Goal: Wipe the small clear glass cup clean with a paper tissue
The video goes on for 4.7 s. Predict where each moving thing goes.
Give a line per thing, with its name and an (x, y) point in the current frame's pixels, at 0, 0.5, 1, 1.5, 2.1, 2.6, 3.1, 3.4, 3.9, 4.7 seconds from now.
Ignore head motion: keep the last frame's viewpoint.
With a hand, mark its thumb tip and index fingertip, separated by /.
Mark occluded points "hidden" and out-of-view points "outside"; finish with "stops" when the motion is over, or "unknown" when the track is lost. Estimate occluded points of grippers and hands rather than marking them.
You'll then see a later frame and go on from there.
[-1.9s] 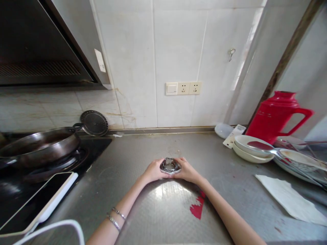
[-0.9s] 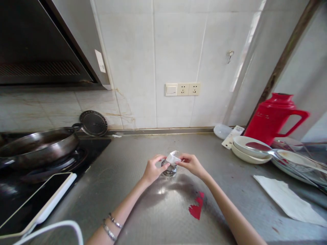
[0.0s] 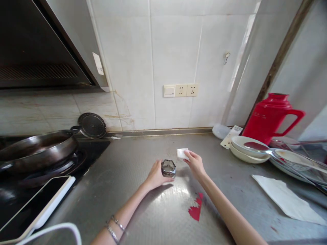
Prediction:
small clear glass cup: (168, 167) (169, 168) (169, 166) (167, 167) (168, 168) (166, 168) (165, 166) (164, 165) (164, 165) (161, 170)
small folded white paper tissue: (182, 153) (180, 156) (174, 156) (170, 164) (168, 168) (166, 166) (167, 164) (165, 167) (165, 166) (166, 170)
left hand: (173, 182)/(165, 162) (173, 177)/(166, 163) (175, 176)/(168, 159) (173, 177)/(165, 159) (173, 179)/(165, 160) (171, 176)/(164, 159) (170, 174)/(161, 155) (172, 174)/(159, 155) (173, 174)/(160, 155) (159, 156)/(171, 164)
right hand: (184, 151)/(181, 152) (182, 154)/(178, 155) (180, 158)/(175, 156) (177, 169)/(170, 168) (177, 169)/(169, 169) (179, 166)/(169, 168) (179, 177)/(169, 173) (172, 180)/(162, 174) (169, 174)/(165, 174) (171, 176)/(171, 179)

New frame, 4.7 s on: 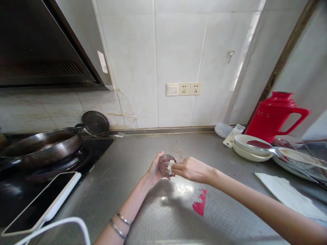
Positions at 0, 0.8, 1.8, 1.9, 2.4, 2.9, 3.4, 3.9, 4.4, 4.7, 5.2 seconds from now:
small clear glass cup: (167, 165) (163, 158) (165, 160) (165, 160) (167, 157) (168, 159) (167, 156) (166, 155) (167, 153) (164, 157) (165, 156)
small folded white paper tissue: (171, 166) (164, 160) (167, 163) (165, 163) (167, 161) (170, 159) (168, 159) stops
left hand: (164, 152)/(175, 161) (157, 154)/(165, 154) (161, 153)/(167, 157) (159, 153)/(166, 156) (160, 154)/(168, 152) (167, 149)/(172, 157) (163, 150)/(169, 153) (161, 151)/(167, 151) (162, 150)/(168, 150) (159, 147)/(167, 155) (160, 150)/(166, 152)
right hand: (176, 172)/(176, 175) (164, 169)/(161, 166) (174, 175)/(164, 168) (171, 177)/(161, 169) (170, 169)/(167, 168) (175, 166)/(171, 166) (174, 168)/(165, 164) (169, 167)/(163, 162) (171, 162)/(168, 161) (170, 164)/(168, 165) (172, 166)/(165, 164)

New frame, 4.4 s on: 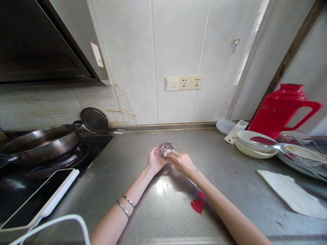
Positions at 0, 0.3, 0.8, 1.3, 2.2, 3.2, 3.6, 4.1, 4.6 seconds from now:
right hand: (169, 159)/(166, 158) (169, 161)/(166, 162) (170, 163)/(163, 161) (163, 161)/(160, 159) (171, 164)/(166, 165) (172, 162)/(165, 161) (171, 161)/(163, 160) (164, 161)/(160, 158) (170, 163)/(169, 164)

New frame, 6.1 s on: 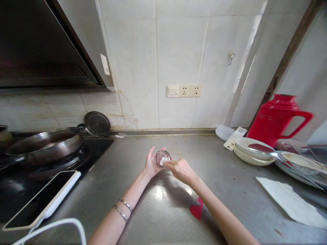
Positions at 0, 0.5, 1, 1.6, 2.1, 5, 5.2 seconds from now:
small clear glass cup: (163, 159) (162, 158) (164, 158) (164, 162) (162, 163) (160, 157) (161, 151)
small folded white paper tissue: (164, 161) (164, 160) (163, 160) (163, 161) (161, 162) (162, 151) (168, 134)
left hand: (155, 147)/(166, 149) (159, 150)/(163, 151) (159, 152)/(165, 157) (162, 153)/(167, 158) (161, 152)/(165, 157) (157, 147)/(166, 152) (156, 142)/(165, 147)
right hand: (171, 167)/(166, 170) (169, 168)/(163, 167) (161, 168)/(160, 156) (168, 162)/(164, 160) (166, 174)/(163, 173) (167, 151)/(165, 150) (172, 136)/(172, 136)

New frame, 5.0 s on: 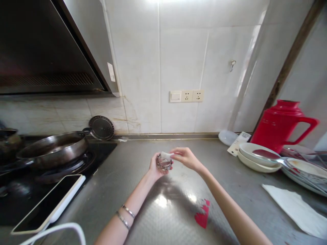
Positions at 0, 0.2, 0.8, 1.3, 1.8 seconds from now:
small clear glass cup: (164, 162) (164, 156) (166, 153) stops
small folded white paper tissue: (166, 156) (172, 139) (162, 143) (163, 144) (166, 137)
left hand: (161, 152)/(169, 157) (160, 147)/(169, 152) (163, 144)/(172, 151) stops
right hand: (171, 156)/(169, 155) (176, 142)/(175, 141) (170, 147)/(163, 144) (171, 148)/(163, 147) (174, 145)/(164, 140)

